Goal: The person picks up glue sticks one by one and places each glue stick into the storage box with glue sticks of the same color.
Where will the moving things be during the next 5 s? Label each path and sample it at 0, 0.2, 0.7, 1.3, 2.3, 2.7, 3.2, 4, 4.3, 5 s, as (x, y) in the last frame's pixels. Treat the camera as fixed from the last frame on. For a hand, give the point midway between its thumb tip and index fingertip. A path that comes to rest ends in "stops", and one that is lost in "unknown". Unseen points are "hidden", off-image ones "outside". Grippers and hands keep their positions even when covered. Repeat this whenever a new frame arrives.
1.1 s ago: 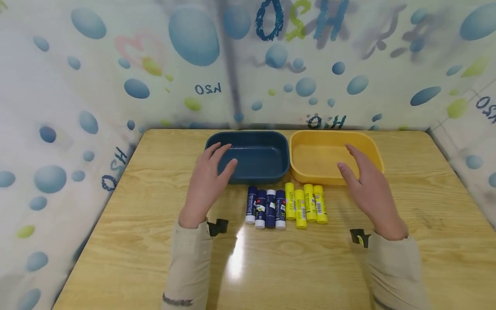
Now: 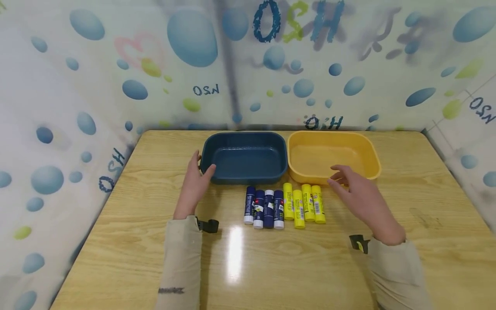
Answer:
yellow glue stick: (319, 204) (319, 204) (319, 204) (318, 204) (324, 206) (326, 205) (327, 204) (333, 193) (335, 187) (348, 171)
right hand: (325, 175) (319, 183) (317, 193) (313, 198) (317, 199) (319, 197) (320, 196) (325, 186) (327, 180) (339, 166)

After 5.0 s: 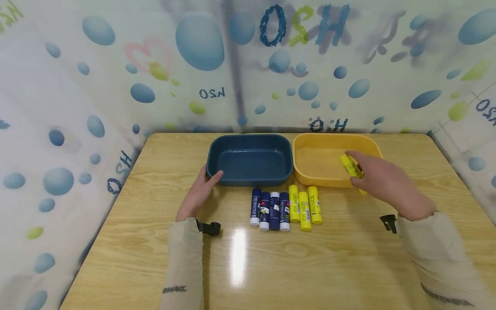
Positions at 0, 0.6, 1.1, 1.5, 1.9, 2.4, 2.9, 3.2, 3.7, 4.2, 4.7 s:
yellow glue stick: (354, 173) (353, 158) (343, 145) (329, 139) (315, 143) (311, 152) (308, 155) (306, 155) (300, 159) stops
right hand: (345, 168) (344, 154) (333, 139) (320, 134) (308, 138) (303, 148) (301, 150) (299, 151) (300, 145) (307, 148) (311, 151)

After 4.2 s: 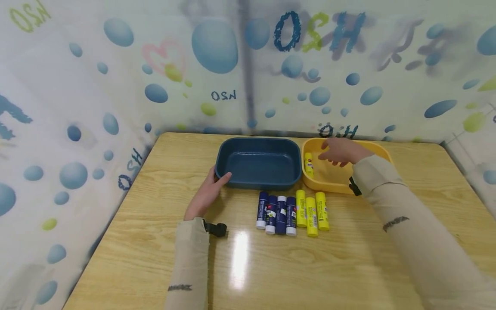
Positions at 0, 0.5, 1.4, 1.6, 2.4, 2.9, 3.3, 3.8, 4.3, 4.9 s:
right hand: (316, 154) (320, 157) (327, 172) (325, 176) (324, 192) (321, 199) (319, 202) stops

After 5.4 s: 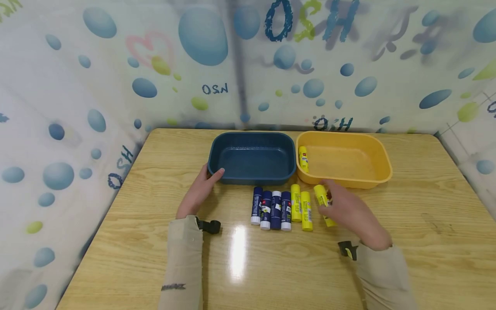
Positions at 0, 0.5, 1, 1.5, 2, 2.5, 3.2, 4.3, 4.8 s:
yellow glue stick: (324, 205) (331, 190) (337, 169) (337, 159) (333, 153) (329, 145) (319, 149) (311, 158) (311, 158)
right hand: (318, 195) (324, 181) (329, 160) (329, 150) (325, 145) (320, 139) (310, 141) (307, 148) (311, 147)

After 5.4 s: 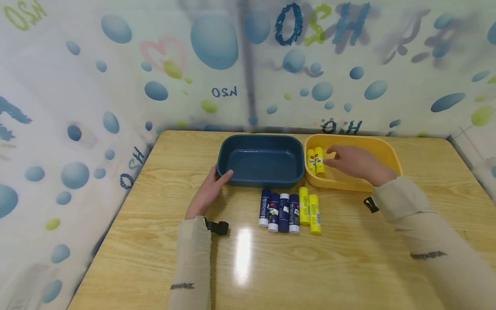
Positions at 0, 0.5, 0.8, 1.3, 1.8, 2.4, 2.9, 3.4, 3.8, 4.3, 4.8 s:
right hand: (322, 159) (322, 163) (319, 168) (313, 187) (308, 206) (307, 215) (308, 217) (308, 215) (308, 215) (309, 214) (314, 210)

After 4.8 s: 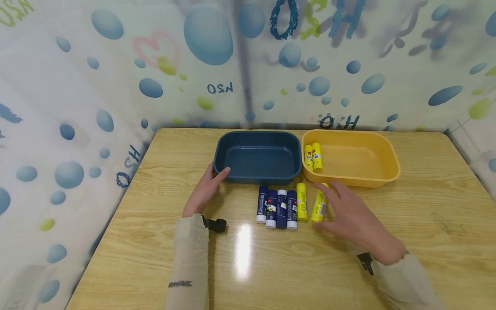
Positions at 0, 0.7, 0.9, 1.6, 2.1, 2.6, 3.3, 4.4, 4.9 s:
yellow glue stick: (320, 205) (329, 194) (333, 186) (346, 154) (344, 142) (338, 144) (331, 154) (326, 158) (332, 158)
right hand: (311, 206) (321, 197) (325, 188) (337, 155) (335, 144) (329, 146) (322, 156) (318, 158) (319, 150)

